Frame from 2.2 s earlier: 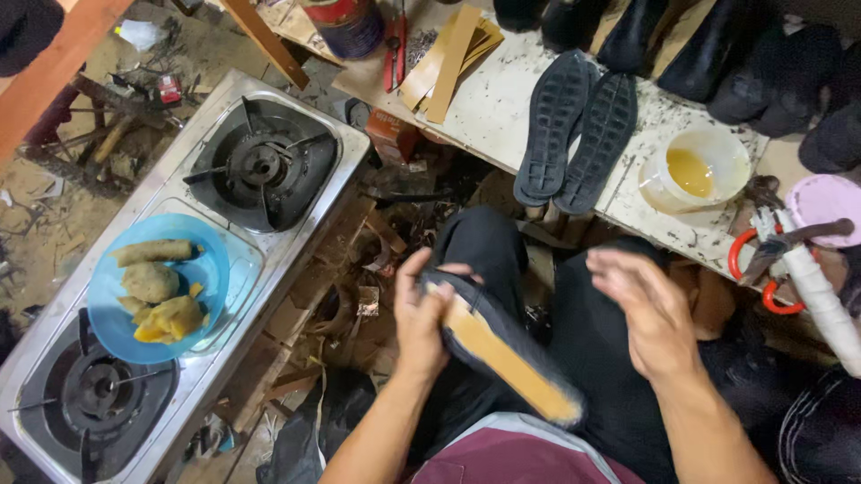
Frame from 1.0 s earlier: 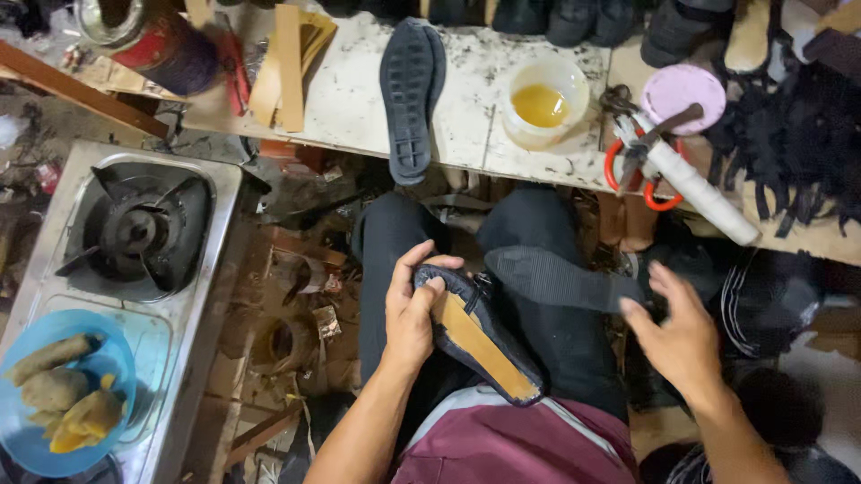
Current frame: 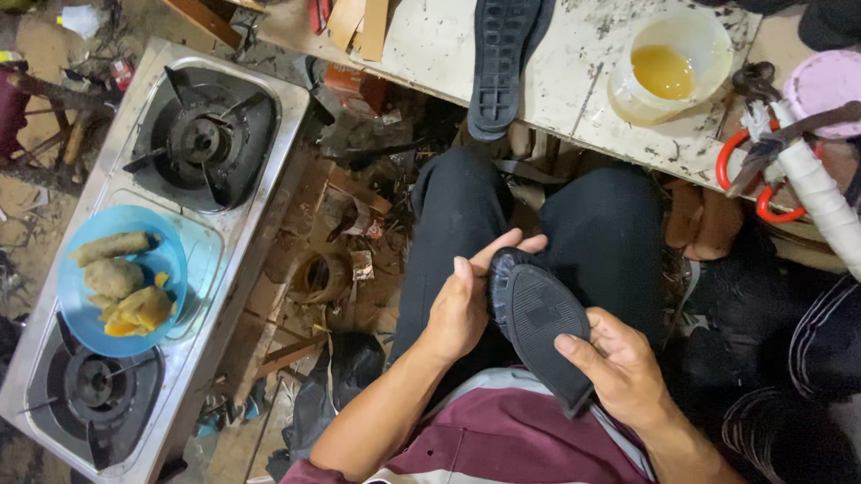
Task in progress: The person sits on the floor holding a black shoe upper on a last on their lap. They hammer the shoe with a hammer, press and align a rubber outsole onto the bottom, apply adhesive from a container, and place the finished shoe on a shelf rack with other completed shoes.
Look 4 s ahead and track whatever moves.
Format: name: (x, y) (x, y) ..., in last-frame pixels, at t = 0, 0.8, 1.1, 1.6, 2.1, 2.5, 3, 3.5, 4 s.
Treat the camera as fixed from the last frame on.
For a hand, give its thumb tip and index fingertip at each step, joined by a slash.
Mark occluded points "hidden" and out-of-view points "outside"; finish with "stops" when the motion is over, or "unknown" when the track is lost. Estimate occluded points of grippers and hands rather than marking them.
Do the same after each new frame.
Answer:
black shoe upper on a wooden last: (503, 298) (511, 280) (526, 299) (511, 326) (498, 323) (495, 328) (501, 336) (500, 336) (547, 269)
black rubber outsole: (549, 336) (546, 341) (531, 352) (495, 359) (482, 358) (476, 358) (487, 365) (492, 367) (562, 303)
left hand: (460, 258)/(520, 232) (516, 301)/(520, 241) (497, 314)/(508, 268) (457, 336)/(462, 291) (443, 331)/(448, 307) (434, 334)/(438, 312) (456, 338)/(450, 319) (452, 341)/(450, 317) (519, 339)/(509, 307)
right hand: (564, 341)/(555, 332) (561, 351)/(553, 340) (546, 367)/(544, 358) (509, 383)/(516, 372) (488, 370)/(510, 369) (504, 374)/(510, 367) (524, 380)/(529, 375) (536, 383)/(543, 368) (592, 277)/(605, 244)

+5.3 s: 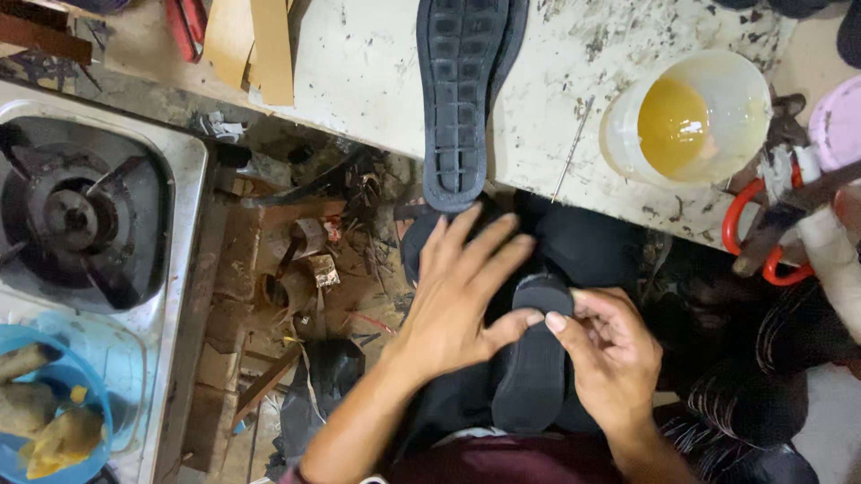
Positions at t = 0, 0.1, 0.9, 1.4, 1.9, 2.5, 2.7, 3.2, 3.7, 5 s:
black shoe upper on a wooden last: (535, 336) (534, 341) (529, 421) (539, 444) (442, 427) (445, 426) (458, 428) (466, 429) (515, 424) (520, 453)
black rubber outsole: (534, 355) (533, 358) (529, 432) (542, 475) (439, 459) (445, 462) (462, 462) (469, 464) (525, 441) (519, 476)
left hand: (533, 319)/(522, 254) (535, 325)/(537, 259) (544, 423)/(533, 392) (537, 467)/(519, 444) (418, 466)/(408, 431) (435, 462)/(425, 444) (439, 469)/(428, 451) outside/(428, 454) (517, 462)/(520, 391) outside/(513, 437)
right hand: (555, 319)/(569, 298) (555, 321)/(569, 299) (547, 402)/(564, 381) (545, 450)/(565, 433) (472, 459)/(473, 443) (468, 460)/(471, 451) (501, 457)/(504, 448) (506, 453)/(517, 434) (537, 452)/(549, 430) (550, 468)/(550, 431)

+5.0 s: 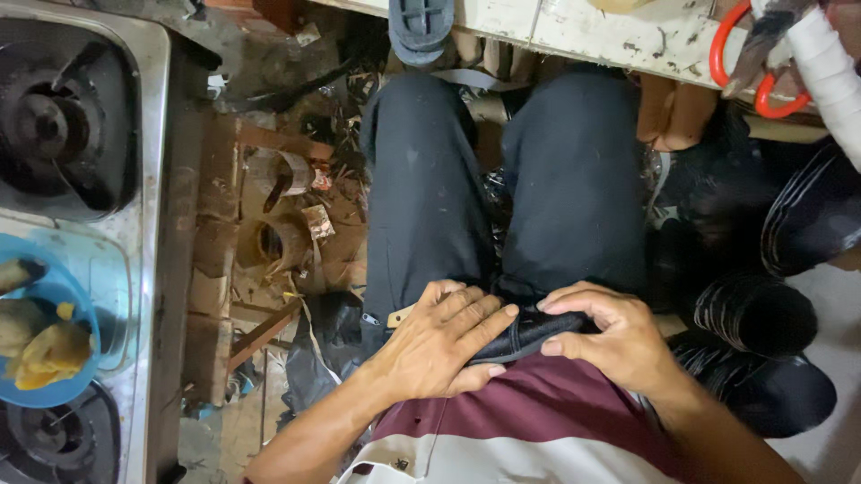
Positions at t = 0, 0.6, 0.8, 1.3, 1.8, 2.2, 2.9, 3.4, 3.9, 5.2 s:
black shoe upper on a wooden last: (518, 331) (452, 268) (460, 291) (466, 295) (479, 291) (498, 292) (514, 308) (515, 314) (515, 314) (490, 288)
black rubber outsole: (518, 352) (453, 268) (455, 322) (456, 333) (474, 329) (466, 338) (508, 346) (513, 347) (515, 344) (517, 277)
hammer with white-wrapped handle: (818, 56) (818, 56) (818, 56) hidden hidden hidden hidden hidden hidden (821, 35)
left hand: (497, 373)/(508, 307) (447, 291)/(400, 213) (394, 322)/(385, 266) (427, 371)/(410, 316) (467, 341)/(457, 311) (494, 327)/(502, 268) (502, 361)/(522, 295) (504, 363)/(522, 297) (505, 358)/(521, 293) (450, 210)/(465, 152)
right hand: (551, 348)/(549, 311) (537, 331)/(524, 236) (537, 343)/(513, 280) (508, 333)/(509, 305) (495, 318)/(510, 309) (524, 339)/(534, 281) (528, 340)/(545, 271) (529, 351)/(535, 273) (534, 351)/(534, 281) (805, 64)/(844, 14)

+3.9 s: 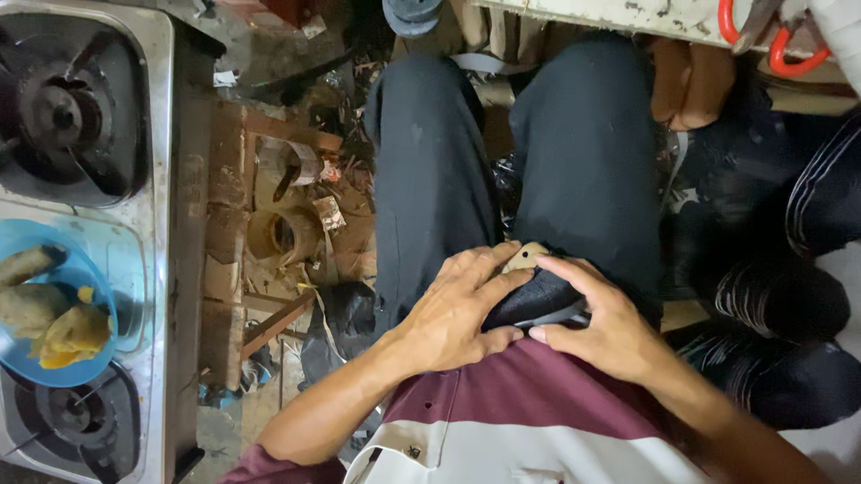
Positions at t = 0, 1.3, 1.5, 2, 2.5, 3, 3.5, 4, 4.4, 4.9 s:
black shoe upper on a wooden last: (522, 293) (495, 265) (501, 262) (513, 262) (517, 262) (515, 257) (519, 261) (545, 213) (552, 263) (551, 291)
black rubber outsole: (522, 324) (522, 253) (533, 253) (549, 250) (553, 249) (551, 235) (557, 245) (564, 194) (577, 254) (623, 281)
hammer with white-wrapped handle: hidden outside outside (614, 286) (621, 249) (627, 213) (626, 170) (671, 253) (710, 282) (718, 270)
left hand: (512, 337)/(527, 270) (450, 184)/(466, 127) (481, 154)/(498, 145) (522, 153)/(510, 132) (532, 160)/(514, 136) (558, 188)/(505, 132) (561, 200)/(506, 138) (577, 252)/(557, 157) (578, 312)/(570, 215) (566, 212)/(589, 137)
right hand: (543, 332)/(542, 260) (831, 13)/outside (844, 10)/outside (587, 286)/(581, 265) (601, 248)/(595, 235) (607, 205)/(597, 206) (587, 171)/(580, 178) (633, 254)/(628, 213) (656, 286)/(646, 242) (667, 228)/(650, 186)

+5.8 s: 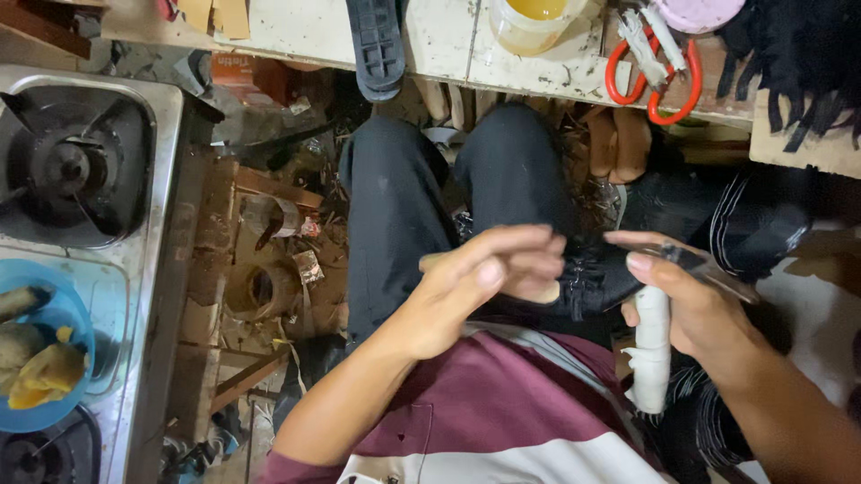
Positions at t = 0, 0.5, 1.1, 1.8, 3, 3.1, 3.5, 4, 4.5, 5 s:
black shoe upper on a wooden last: (558, 282) (492, 243) (467, 235) (472, 239) (482, 254) (484, 255) (480, 253) (479, 248) (460, 233) (479, 317)
black rubber outsole: (529, 279) (517, 221) (495, 233) (499, 236) (513, 245) (512, 249) (508, 245) (509, 240) (497, 223) (515, 311)
hammer with white-wrapped handle: (654, 312) (601, 319) (563, 351) (572, 284) (576, 265) (577, 262) (566, 244) (587, 218) (608, 280) (631, 339)
left hand: (492, 267)/(537, 241) (471, 252)/(500, 232) (463, 239)/(481, 237) (471, 261)/(477, 240) (464, 189)/(467, 179) (463, 184)/(467, 181) (478, 190)/(473, 189) (485, 191)/(476, 188) (483, 267)/(470, 207) (494, 355)/(491, 294)
right hand: (637, 260)/(608, 240) (555, 308)/(572, 254) (523, 342)/(524, 306) (533, 276)/(531, 264) (560, 229)/(548, 225) (561, 224)/(549, 219) (540, 215)/(532, 216) (546, 200)/(544, 212) (561, 276)/(551, 244) (579, 347)/(565, 310)

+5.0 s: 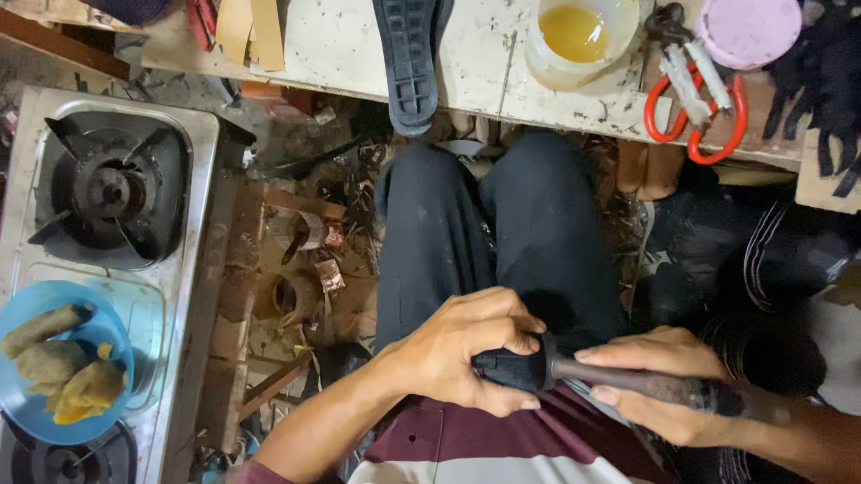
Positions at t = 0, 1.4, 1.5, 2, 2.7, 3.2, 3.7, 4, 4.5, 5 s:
black shoe upper on a wooden last: (511, 367) (501, 296) (502, 297) (503, 292) (495, 282) (502, 279) stops
black rubber outsole: (549, 363) (532, 288) (533, 288) (533, 284) (526, 278) stops
hammer with white-wrapped handle: (666, 390) (610, 333) (614, 332) (608, 335) (618, 330) (600, 348) (593, 349) (605, 342) (606, 337) (583, 378)
left hand: (526, 406)/(525, 345) (493, 329)/(499, 297) (494, 330)/(499, 297) (499, 324)/(500, 299) (493, 312)/(495, 283) (500, 313)/(497, 285) stops
right hand: (610, 393)/(597, 355) (577, 336)/(563, 311) (578, 340)/(565, 316) (566, 340)/(557, 317) (562, 337)/(554, 317) (550, 350)/(545, 319) (546, 347)/(535, 319) (552, 339)/(545, 311) (553, 339)/(544, 311) (544, 358)/(531, 327)

